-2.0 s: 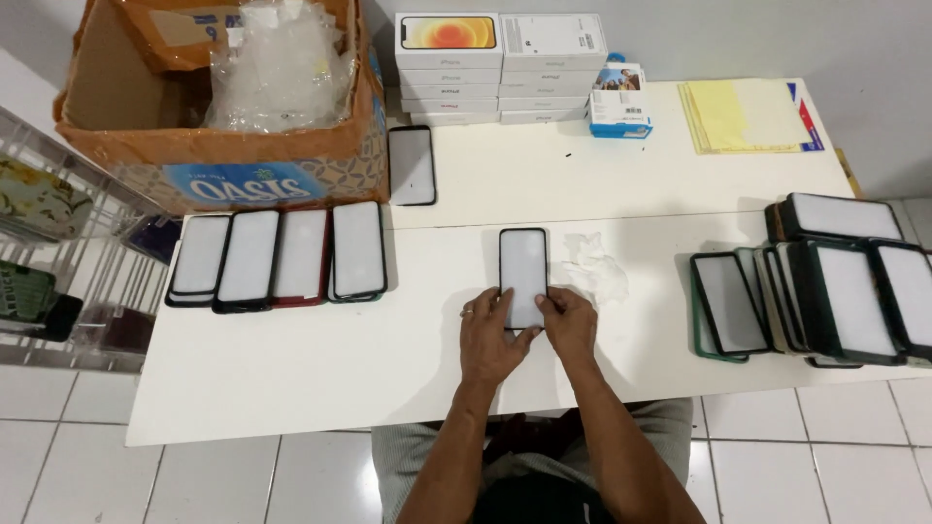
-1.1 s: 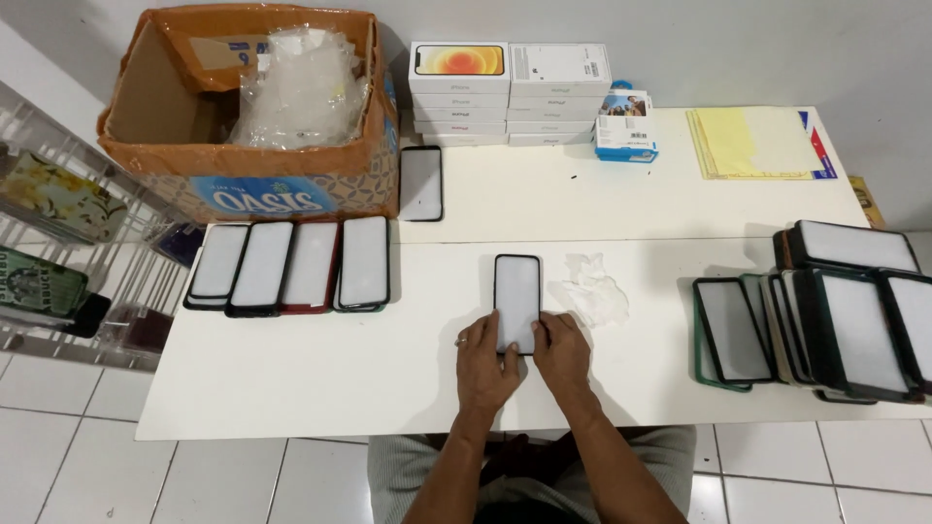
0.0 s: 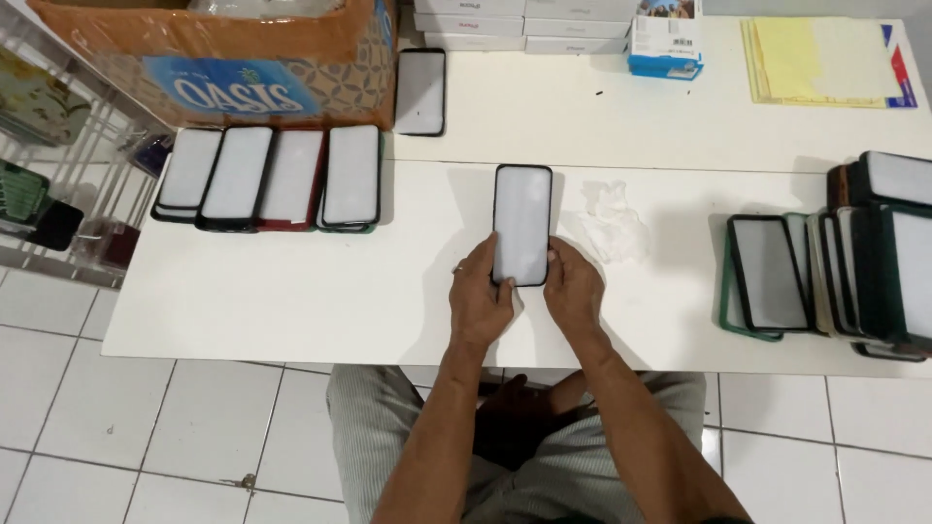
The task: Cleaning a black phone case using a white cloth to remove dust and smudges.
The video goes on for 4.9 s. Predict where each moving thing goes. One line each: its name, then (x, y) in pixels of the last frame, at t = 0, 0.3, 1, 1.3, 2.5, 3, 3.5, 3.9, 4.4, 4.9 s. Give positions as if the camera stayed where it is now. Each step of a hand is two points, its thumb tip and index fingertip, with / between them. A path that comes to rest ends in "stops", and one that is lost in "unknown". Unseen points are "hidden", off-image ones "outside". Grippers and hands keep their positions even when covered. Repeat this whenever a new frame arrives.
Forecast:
translucent white insert sheet: (521, 224) (524, 227) (525, 226) (529, 221) (579, 205) (563, 210) stops
crumpled white cloth: (612, 223) (612, 223) (612, 223) (612, 223) (612, 223) (612, 223) (612, 223) (612, 223) (612, 223) (618, 251)
left hand: (508, 279)/(494, 234) (513, 284)/(496, 236) (514, 279)/(497, 234) (519, 272)/(502, 228) (497, 268)/(489, 227) (491, 271)/(486, 231) (491, 274)/(487, 236) (490, 271)/(481, 232) (499, 271)/(488, 235) (506, 265)/(497, 247)
right hand: (551, 251)/(545, 241) (557, 254)/(551, 240) (557, 262)/(545, 257) (548, 260)/(549, 253) (591, 250)/(604, 238) (580, 256)/(587, 241) (574, 259)/(575, 246) (574, 259)/(574, 246) (586, 255)/(596, 236) (606, 260)/(617, 258)

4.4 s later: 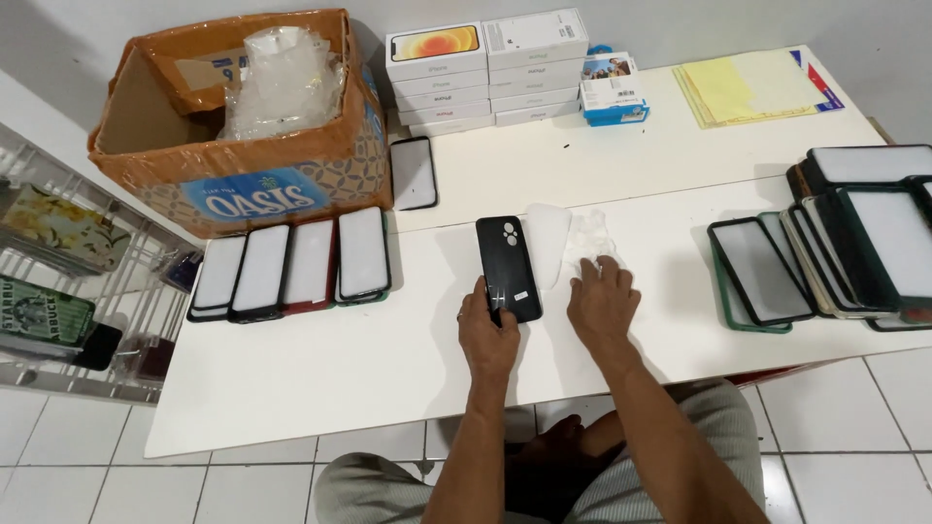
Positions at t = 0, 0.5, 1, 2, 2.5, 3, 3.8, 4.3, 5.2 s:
black phone case: (508, 271) (511, 276) (512, 276) (479, 296) (485, 310) (556, 296) (536, 279) (537, 285) (547, 280)
translucent white insert sheet: (546, 243) (546, 243) (546, 243) (546, 243) (546, 243) (568, 225) (585, 216) stops
crumpled white cloth: (593, 245) (598, 269) (632, 274) (651, 276) (635, 280) (636, 272) (618, 261) (609, 265) (494, 279)
left hand: (499, 311)/(483, 280) (504, 304)/(493, 290) (487, 251)/(468, 231) (445, 257)/(465, 247) (485, 282)/(496, 266) (557, 271)/(552, 243) (532, 308)/(492, 260) (528, 319)/(482, 261) (520, 322)/(494, 270)
right hand: (577, 284)/(583, 265) (597, 285)/(606, 281) (615, 272)/(615, 267) (636, 278)/(632, 269) (629, 278)/(624, 265) (630, 272)/(633, 259) (628, 268)/(640, 251) (614, 263)/(635, 256) (514, 295)/(500, 295)

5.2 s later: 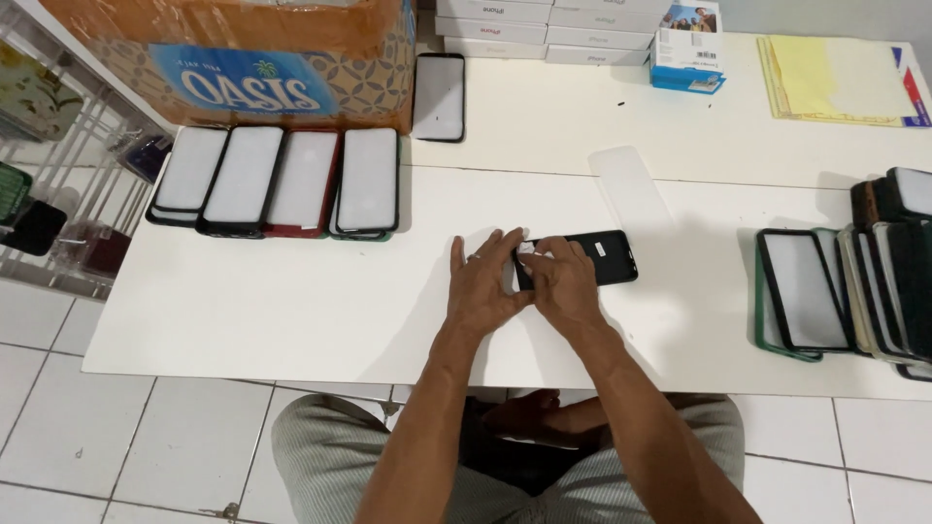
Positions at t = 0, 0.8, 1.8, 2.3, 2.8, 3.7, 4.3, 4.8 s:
black phone case: (580, 259) (573, 261) (565, 259) (573, 264) (567, 251) (617, 267) (605, 287) (609, 282)
crumpled white cloth: (527, 249) (538, 282) (585, 234) (583, 280) (576, 266) (591, 262) (583, 263) (553, 266)
left hand: (539, 299)/(520, 235) (542, 296)/(515, 229) (543, 298)/(515, 232) (540, 295)/(522, 237) (538, 290)/(517, 235) (617, 363)/(617, 363) (542, 284)/(564, 233) (549, 301)/(558, 234)
right hand: (535, 266)/(519, 263) (555, 284)/(543, 288) (584, 246)/(580, 243) (603, 279)/(581, 285) (591, 273)/(574, 278) (600, 270)/(587, 261) (594, 273)/(595, 252) (553, 264)/(548, 266)

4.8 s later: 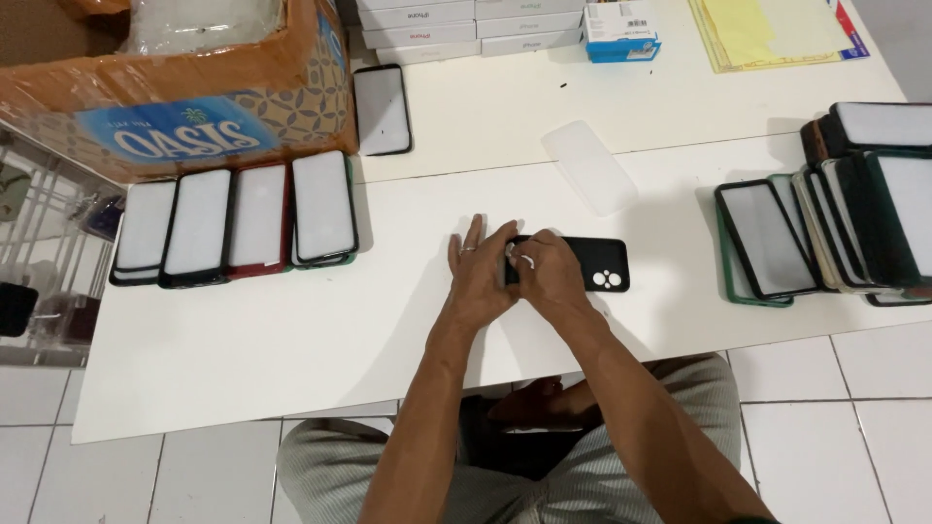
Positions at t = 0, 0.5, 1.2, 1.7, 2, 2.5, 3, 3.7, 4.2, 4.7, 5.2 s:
black phone case: (571, 263) (564, 256) (562, 254) (556, 255) (564, 253) (554, 256) (555, 258) (560, 257) (535, 234) (561, 256) (579, 262)
crumpled white cloth: (518, 256) (513, 274) (526, 245) (555, 237) (509, 248) (563, 233) (541, 241) (580, 266) (642, 282) (652, 276) (665, 271)
left hand: (516, 293)/(514, 226) (529, 290)/(509, 224) (533, 292)/(510, 231) (537, 292)/(511, 229) (532, 291)/(510, 230) (538, 293)/(511, 231) (537, 294)/(510, 233) (538, 291)/(512, 234) (529, 279)/(488, 234) (582, 333)/(539, 288) (545, 296)/(564, 273)
right hand: (518, 255)/(514, 257) (526, 277)/(518, 285) (535, 250)/(534, 249) (566, 241)/(564, 248) (518, 255)/(514, 263) (576, 236)/(573, 241) (555, 241)/(551, 244) (602, 270)/(574, 278) (637, 286)/(638, 276) (649, 286)/(665, 260) (662, 283)/(674, 263)

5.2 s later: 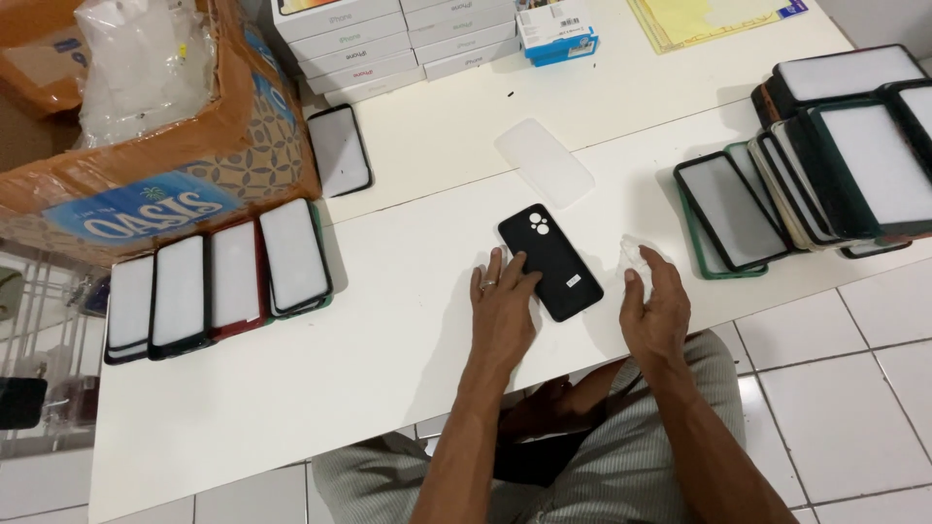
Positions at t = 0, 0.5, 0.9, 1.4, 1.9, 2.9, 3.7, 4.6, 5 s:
black phone case: (550, 263) (554, 284) (549, 287) (548, 283) (547, 280) (539, 271) (548, 279) (537, 272) (533, 270)
crumpled white cloth: (635, 259) (634, 271) (630, 275) (596, 280) (517, 294) (562, 247) (505, 279) (546, 285) (612, 239)
left hand: (523, 303)/(539, 276) (554, 313)/(547, 301) (533, 308)/(498, 246) (522, 315)/(486, 238) (526, 318)/(486, 246) (525, 311)/(484, 254) (524, 314)/(490, 253) (525, 311)/(485, 256) (529, 312)/(486, 263)
right hand: (634, 271)/(643, 249) (629, 270)/(643, 253) (626, 272)/(635, 255) (607, 281)/(598, 275) (524, 288)/(517, 286) (580, 267)/(577, 236) (524, 290)/(507, 286) (561, 287)/(551, 297) (612, 244)/(605, 234)

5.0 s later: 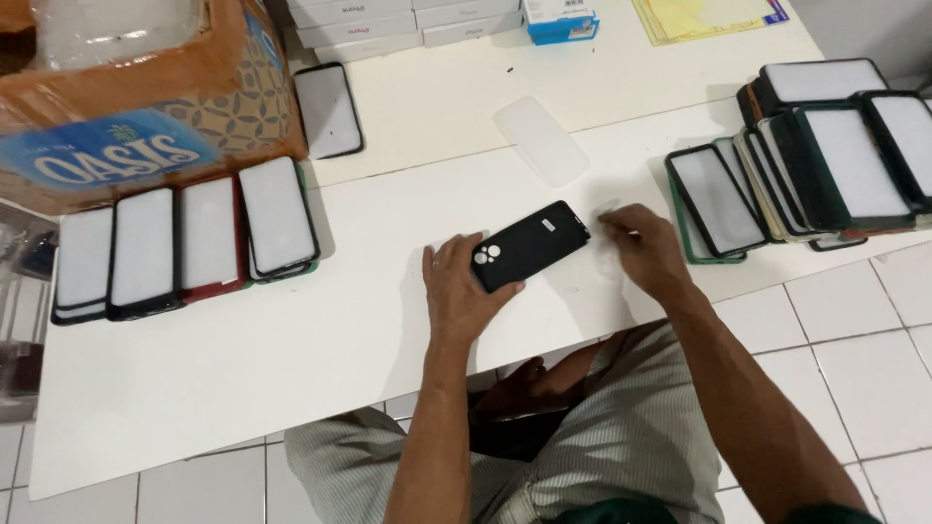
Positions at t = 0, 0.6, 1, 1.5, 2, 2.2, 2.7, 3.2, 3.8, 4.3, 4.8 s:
black phone case: (529, 246) (534, 257) (534, 296) (522, 300) (518, 305) (510, 310) (500, 308) (502, 312) (496, 316) (480, 318) (482, 301)
crumpled white cloth: (604, 221) (531, 220) (504, 268) (496, 254) (509, 310) (498, 248) (489, 330) (517, 260) (514, 360) (477, 289) (482, 336)
left hand: (522, 288)/(482, 236) (495, 268)/(498, 254) (482, 274)/(498, 244) (484, 267)/(485, 244) (481, 255)/(477, 254) (479, 253)/(475, 253) (468, 251)/(470, 247) (474, 251)/(468, 251) (469, 252)/(464, 257) (459, 253)/(456, 258) (437, 236)/(450, 240)
right hand: (604, 226)/(597, 217) (532, 244)/(524, 232) (521, 266)/(504, 273) (502, 264)/(491, 265) (519, 328)/(511, 321) (499, 270)/(499, 261) (495, 349)/(491, 356) (520, 280)/(515, 277) (519, 380)/(515, 380) (477, 320)/(473, 317) (497, 362)/(489, 353)

